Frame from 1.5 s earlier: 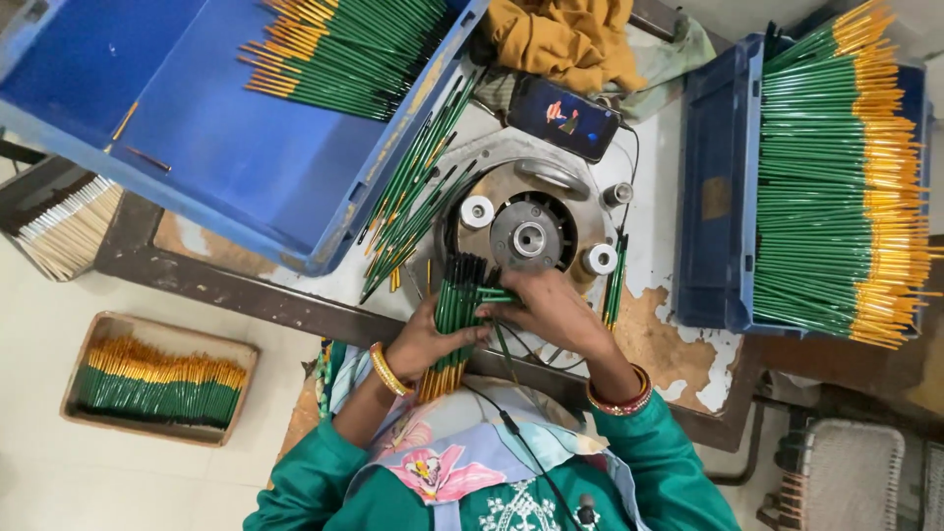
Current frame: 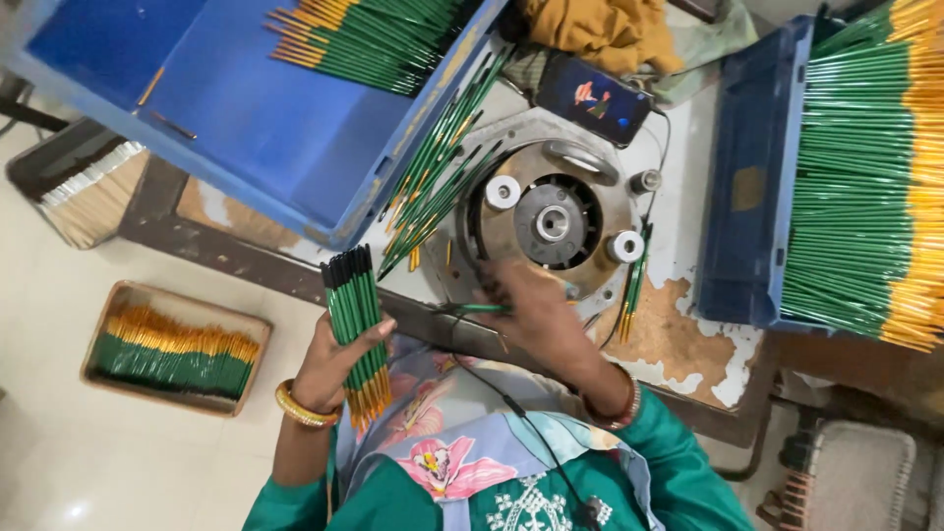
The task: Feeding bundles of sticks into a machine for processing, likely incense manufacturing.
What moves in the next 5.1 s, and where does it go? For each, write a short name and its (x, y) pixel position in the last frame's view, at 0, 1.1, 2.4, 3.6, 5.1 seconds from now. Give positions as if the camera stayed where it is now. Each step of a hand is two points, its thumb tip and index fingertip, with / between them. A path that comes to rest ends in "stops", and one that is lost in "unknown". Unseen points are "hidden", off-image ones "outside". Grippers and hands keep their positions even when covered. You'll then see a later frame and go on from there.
large bundle of green and orange sticks: (358, 336) (446, 347) (430, 338) (434, 337) (435, 324)
small bunch of green and orange sticks: (494, 302) (569, 265) (564, 254) (564, 277) (616, 273)
left hand: (388, 327)/(383, 315) (474, 350)/(470, 336) (454, 333)/(452, 321) (457, 326)/(455, 309) (461, 311)/(457, 296)
right hand: (490, 293)/(496, 271) (558, 265)/(562, 246) (559, 264)/(558, 238) (557, 269)/(558, 250) (579, 269)/(585, 257)

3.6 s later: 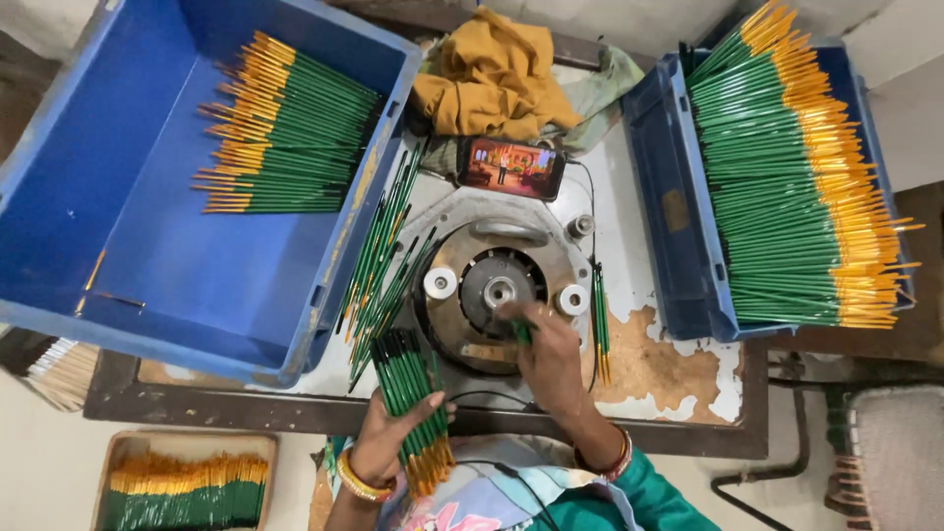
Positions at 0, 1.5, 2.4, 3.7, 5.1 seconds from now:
small bunch of green and orange sticks: (522, 327) (570, 313) (583, 327) (510, 309) (510, 306)
right hand: (514, 321)/(510, 303) (535, 316)/(538, 303) (531, 337)/(530, 329) (514, 308)/(515, 285) (511, 314)/(508, 286)

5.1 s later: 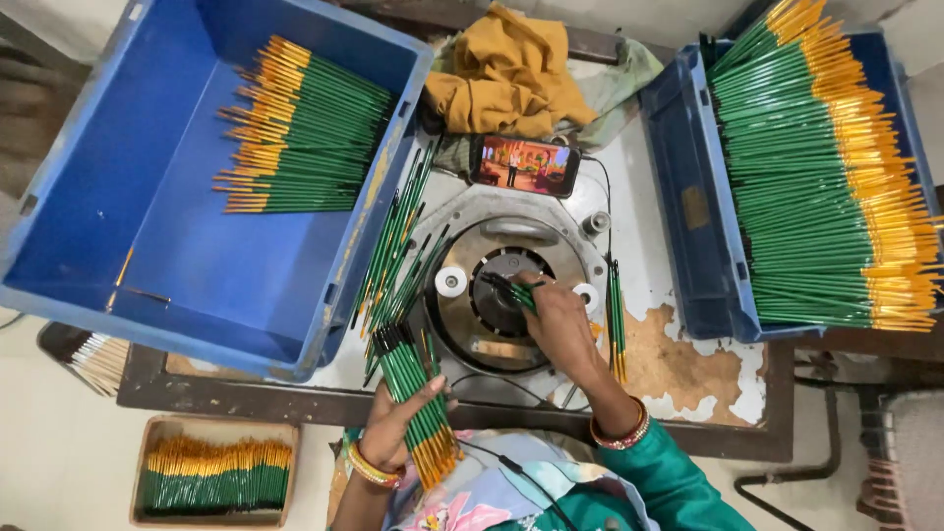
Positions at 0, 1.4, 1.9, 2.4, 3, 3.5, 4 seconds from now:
large bundle of green and orange sticks: (416, 404) (442, 393) (418, 403) (442, 390) (431, 396) (440, 395) (421, 388)
small bunch of green and orange sticks: (525, 298) (497, 376) (530, 305) (505, 379) (532, 299) (549, 318) (628, 305)
left hand: (436, 382)/(433, 367) (460, 393)/(455, 376) (440, 383)/(438, 368) (469, 389)/(460, 372) (446, 381)/(447, 368) (467, 389)/(459, 376) (449, 391)/(441, 366)
right hand: (526, 306)/(522, 279) (499, 380)/(496, 350) (532, 311)/(532, 279) (503, 376)/(505, 353) (535, 312)/(528, 278) (543, 324)/(543, 298) (586, 309)/(595, 301)

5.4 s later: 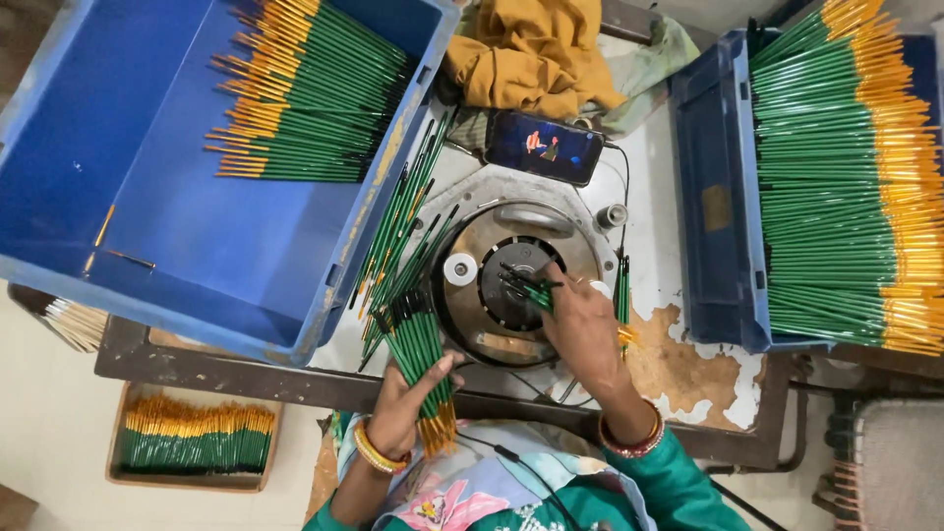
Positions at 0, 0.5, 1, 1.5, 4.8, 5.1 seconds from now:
small bunch of green and orange sticks: (546, 298) (564, 355) (551, 276) (545, 296) hidden hidden
right hand: (553, 302)/(555, 262) (524, 322)/(522, 292) (544, 291)/(552, 258) (535, 301)/(539, 270) (728, 147)/(744, 106) (746, 165)/(758, 122)

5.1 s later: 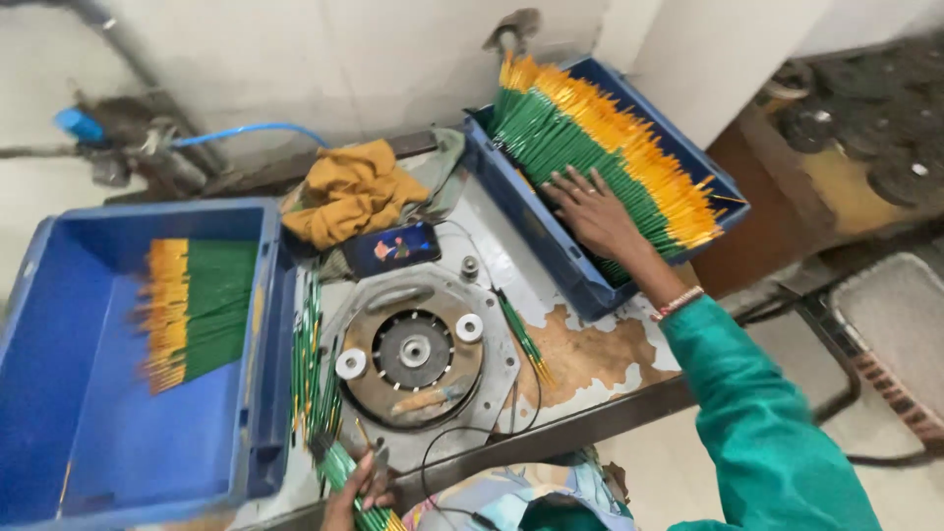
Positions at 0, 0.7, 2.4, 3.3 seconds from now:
right hand: (553, 216)/(543, 187) (624, 244)/(628, 247) (635, 247)/(641, 244) (524, 282)/(519, 274)

